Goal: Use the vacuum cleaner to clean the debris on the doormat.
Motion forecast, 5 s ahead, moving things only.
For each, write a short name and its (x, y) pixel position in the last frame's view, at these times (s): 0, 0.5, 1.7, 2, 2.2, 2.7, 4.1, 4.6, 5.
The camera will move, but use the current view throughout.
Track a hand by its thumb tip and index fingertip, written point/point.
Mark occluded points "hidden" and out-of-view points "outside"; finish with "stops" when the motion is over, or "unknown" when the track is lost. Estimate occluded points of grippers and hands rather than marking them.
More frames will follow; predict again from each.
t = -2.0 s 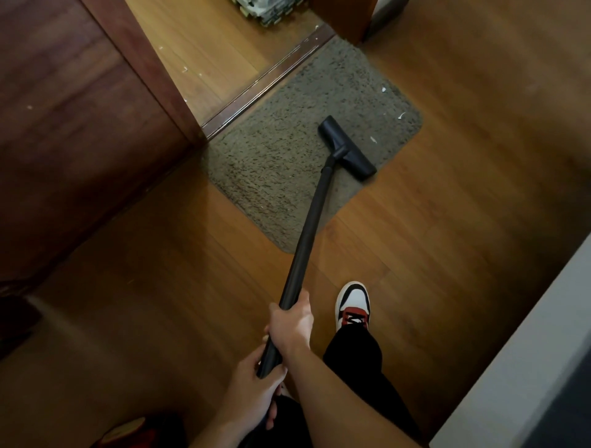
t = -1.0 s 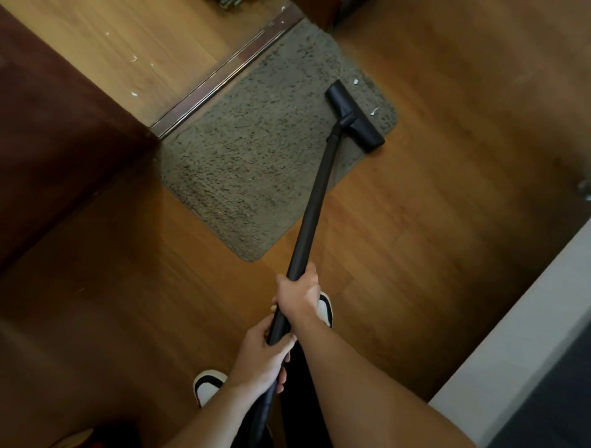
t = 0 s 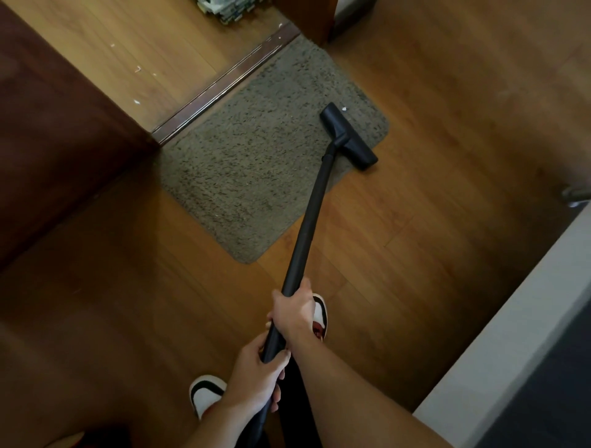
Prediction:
black vacuum wand with floor nozzle and hose: (305, 238) (260, 277) (326, 176) (325, 184) (312, 209) (243, 285) (327, 182) (300, 216) (225, 291)
left hand: (288, 351)/(289, 353) (240, 410)/(245, 403) (325, 263)/(320, 274) (323, 271)/(318, 282) (308, 308)/(304, 318) (229, 409)/(228, 418) (321, 269)/(319, 275) (287, 314)/(285, 318) (201, 409)/(201, 412)
right hand: (279, 290)/(291, 282) (234, 341)/(245, 329) (306, 220)/(314, 215) (304, 229)/(313, 223) (289, 257)/(300, 250) (224, 335)/(240, 324) (305, 227)/(311, 223) (278, 264)/(286, 258) (205, 340)/(216, 330)

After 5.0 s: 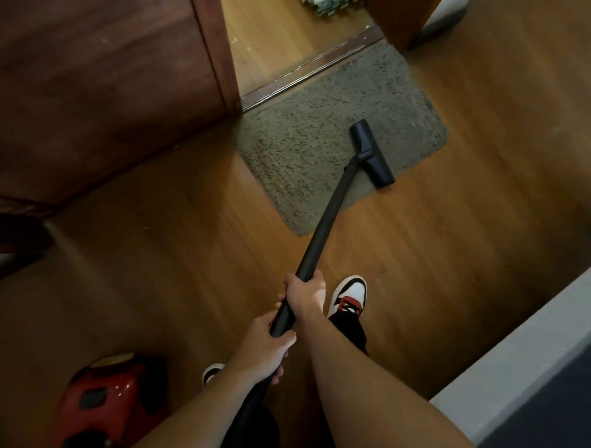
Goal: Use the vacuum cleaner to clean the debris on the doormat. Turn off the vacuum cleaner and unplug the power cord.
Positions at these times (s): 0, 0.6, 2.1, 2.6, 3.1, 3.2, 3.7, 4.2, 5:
black vacuum wand with floor nozzle and hose: (319, 240) (223, 268) (331, 196) (268, 287) (176, 397) (158, 420) (136, 401) outside outside
left hand: (296, 330)/(294, 333) (211, 380)/(212, 386) (324, 278)/(324, 283) (245, 399)/(248, 389) outside/(158, 435) outside/(150, 445) outside outside (130, 428)/(92, 411)
right hand: (291, 281)/(299, 275) (205, 315)/(218, 300) (308, 239)/(317, 233) (246, 323)/(258, 314) (170, 403)/(199, 321) outside/(147, 379) outside outside outside

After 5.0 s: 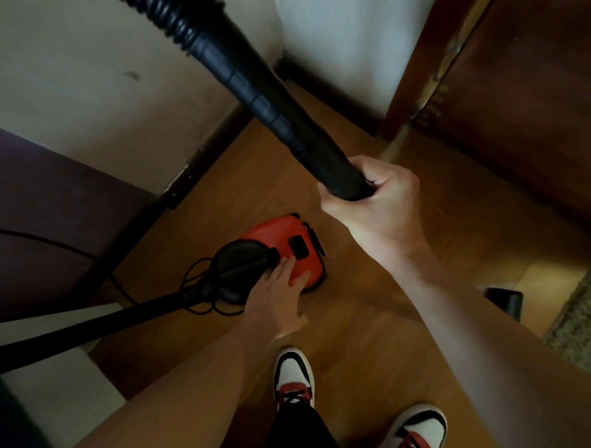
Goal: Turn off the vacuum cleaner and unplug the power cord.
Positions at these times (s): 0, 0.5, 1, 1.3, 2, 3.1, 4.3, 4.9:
black vacuum wand with floor nozzle and hose: (351, 185) (332, 202) (336, 205) (316, 197) (69, 179) outside outside outside
left hand: (308, 310)/(310, 264) (318, 301)/(305, 244) (326, 296)/(300, 237) (310, 302)/(272, 247) outside unknown
right hand: (319, 188)/(336, 186) (304, 207)/(315, 202) (305, 215)/(314, 208) (278, 210)/(296, 201) (30, 223)/(26, 214) outside outside outside

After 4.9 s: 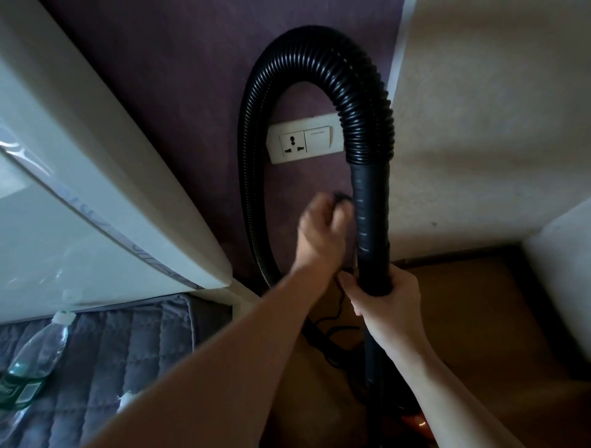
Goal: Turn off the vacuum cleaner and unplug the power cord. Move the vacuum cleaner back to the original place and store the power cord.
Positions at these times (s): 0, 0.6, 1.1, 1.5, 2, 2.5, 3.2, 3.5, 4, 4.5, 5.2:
black vacuum wand with floor nozzle and hose: (374, 286) (525, 404) outside outside outside outside outside hidden hidden hidden hidden
red canister vacuum cleaner: (392, 393) (392, 393) (392, 393) (392, 393) (392, 393) (405, 390) (448, 408) (537, 426) outside hidden hidden
black power cord plug: (340, 200) (410, 344) (461, 440) (442, 421) (430, 407) (432, 398) (515, 410) outside hidden hidden hidden
left hand: (335, 200)/(339, 209) (441, 351)/(427, 339) (480, 439)/(457, 426) (445, 418)/(429, 380) (435, 410)/(423, 387) (433, 407)/(427, 406) (527, 416)/(504, 421) outside unknown
right hand: (343, 278)/(357, 294) (472, 389)/(492, 407) outside outside unknown

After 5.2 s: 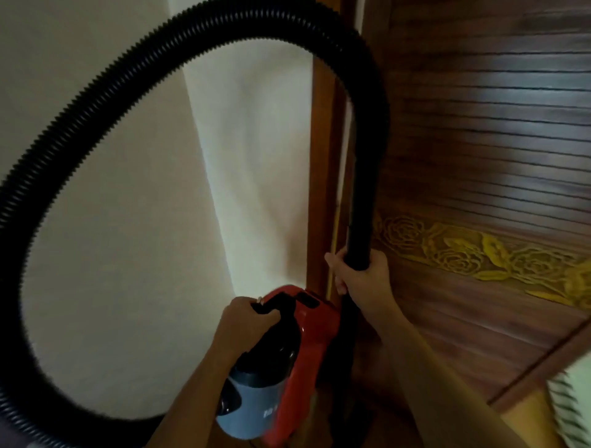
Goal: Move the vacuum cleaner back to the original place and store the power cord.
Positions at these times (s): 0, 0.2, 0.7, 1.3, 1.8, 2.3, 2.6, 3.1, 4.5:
black vacuum wand with floor nozzle and hose: (353, 291) (386, 320) outside hidden hidden hidden hidden hidden hidden
red canister vacuum cleaner: (277, 363) (300, 364) outside hidden hidden hidden hidden hidden hidden
black power cord plug: (259, 306) (291, 306) (467, 391) hidden hidden hidden hidden hidden hidden
left hand: (276, 316)/(262, 329) (308, 317)/(289, 327) (494, 424)/(466, 428) unknown
right hand: (329, 258)/(339, 269) (366, 275)/(378, 290) outside unknown

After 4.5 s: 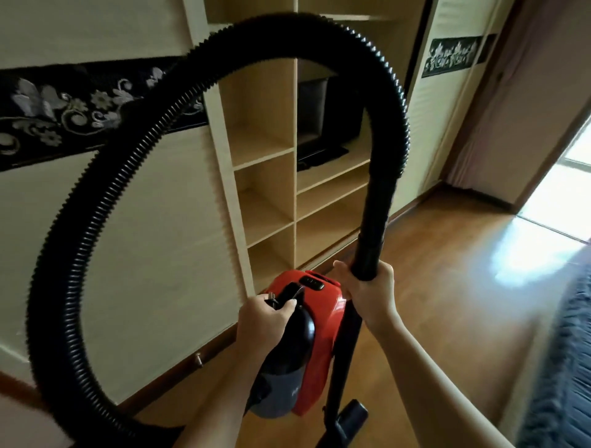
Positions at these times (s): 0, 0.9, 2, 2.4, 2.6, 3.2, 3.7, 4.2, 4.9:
black vacuum wand with floor nozzle and hose: (356, 300) (455, 203) (507, 152) (522, 144) (534, 135) (550, 130) (556, 117) stops
red canister vacuum cleaner: (295, 342) (409, 219) (465, 160) (485, 152) (497, 143) (516, 138) (524, 124) (528, 121) (529, 121)
black power cord plug: (272, 300) (394, 191) (462, 144) (481, 138) (492, 130) (512, 126) (522, 116) stops
left hand: (293, 301)/(281, 321) (408, 195)/(399, 204) (472, 148)/(463, 151) (489, 141)/(483, 143) (501, 133)/(495, 135) (521, 128)/(515, 131) (530, 118)/(522, 121) (529, 117)/(525, 116) (529, 118)/(526, 117)
right hand: (338, 267)/(348, 280) (446, 180)/(451, 189) (509, 138)/(510, 143) (520, 132)/(522, 137) (533, 123)/(534, 127) (548, 121)/(550, 125) (554, 109)/(556, 112) stops

